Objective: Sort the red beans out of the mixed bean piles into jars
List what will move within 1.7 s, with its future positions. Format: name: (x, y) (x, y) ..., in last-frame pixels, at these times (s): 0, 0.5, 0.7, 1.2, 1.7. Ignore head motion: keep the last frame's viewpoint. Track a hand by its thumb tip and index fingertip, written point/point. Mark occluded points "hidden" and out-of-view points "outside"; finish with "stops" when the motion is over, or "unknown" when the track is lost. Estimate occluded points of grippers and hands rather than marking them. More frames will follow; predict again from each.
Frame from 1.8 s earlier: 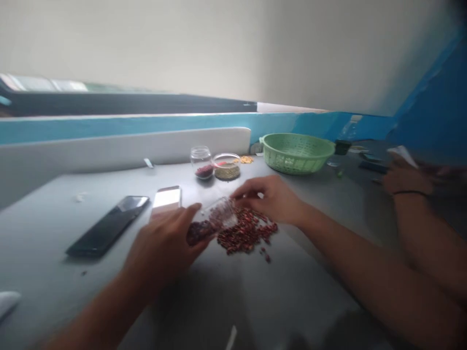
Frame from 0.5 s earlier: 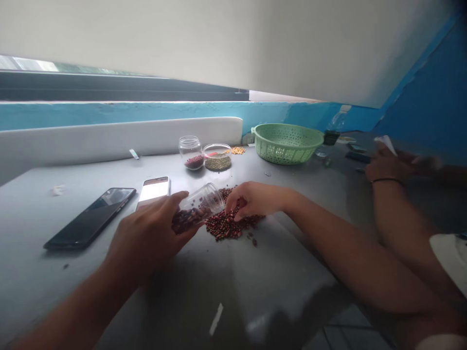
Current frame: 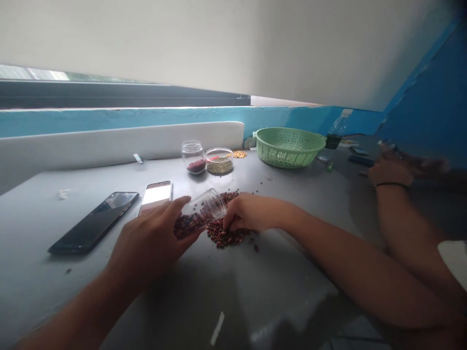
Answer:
right hand: (234, 229)/(224, 235) (237, 226)/(225, 232) (235, 224)/(226, 230) (236, 222)/(228, 225) (233, 227)/(228, 229)

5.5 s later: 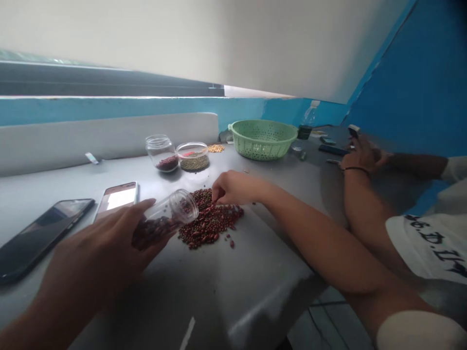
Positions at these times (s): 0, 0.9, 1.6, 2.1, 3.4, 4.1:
right hand: (222, 204)/(217, 205) (214, 209)/(208, 210) (211, 214)/(203, 215) (208, 212)/(203, 213) (182, 217)/(176, 215) (206, 218)/(199, 211)

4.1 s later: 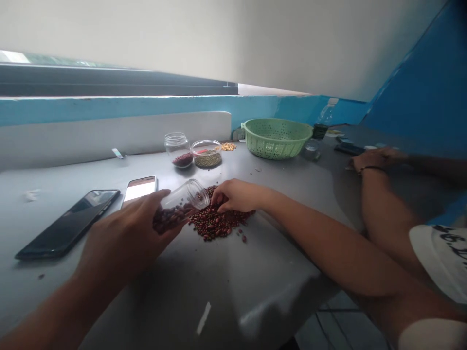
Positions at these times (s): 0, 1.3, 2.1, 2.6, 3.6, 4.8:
left hand: (175, 218)/(167, 191) (177, 214)/(161, 185) (177, 216)/(166, 189) (176, 217)/(169, 187) (175, 213)/(161, 182) (177, 217)/(166, 189)
right hand: (219, 213)/(212, 206) (207, 206)/(205, 203) (214, 211)/(211, 211) (216, 204)/(216, 204) (205, 239)/(198, 226) (208, 193)/(208, 190)

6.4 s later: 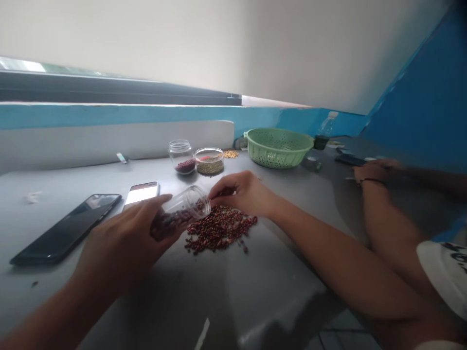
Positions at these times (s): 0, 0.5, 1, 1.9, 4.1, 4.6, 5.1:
clear jar of dark red beans: (181, 212) (181, 210) (162, 201) (180, 220) hidden (159, 194) (164, 197)
left hand: (176, 225)/(168, 198) (181, 226)/(172, 201) (167, 210)/(145, 185) (180, 227)/(174, 201) unknown
right hand: (207, 204)/(208, 200) (202, 201)/(199, 198) (220, 234)/(210, 233) (200, 207)/(195, 203) (250, 207)/(242, 202) (245, 206)/(243, 205) (231, 206)/(221, 204)

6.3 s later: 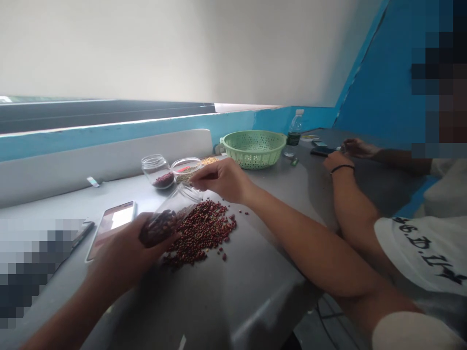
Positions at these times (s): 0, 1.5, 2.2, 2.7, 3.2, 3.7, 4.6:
right hand: (191, 183)/(189, 182) (238, 223)/(230, 226) (235, 229)/(230, 228) (226, 216)/(221, 215) (212, 211)/(211, 207) (225, 254)/(219, 245) (218, 227)/(210, 229)

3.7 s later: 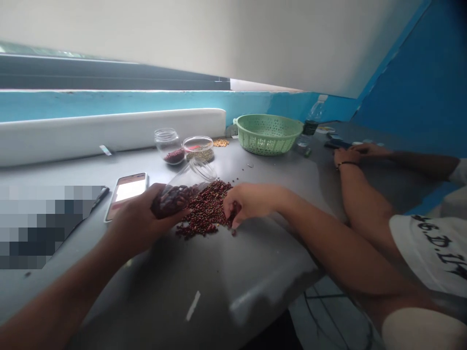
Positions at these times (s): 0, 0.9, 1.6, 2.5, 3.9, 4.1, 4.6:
clear jar of dark red beans: (183, 190) (186, 193) (192, 196) (176, 188) (178, 184) (179, 187) (188, 196)
right hand: (234, 229)/(228, 221) (229, 204)/(221, 205) (214, 172)/(215, 166) (213, 196)/(206, 196) (214, 199)/(211, 199) (213, 200)/(213, 203) (208, 174)/(205, 172)

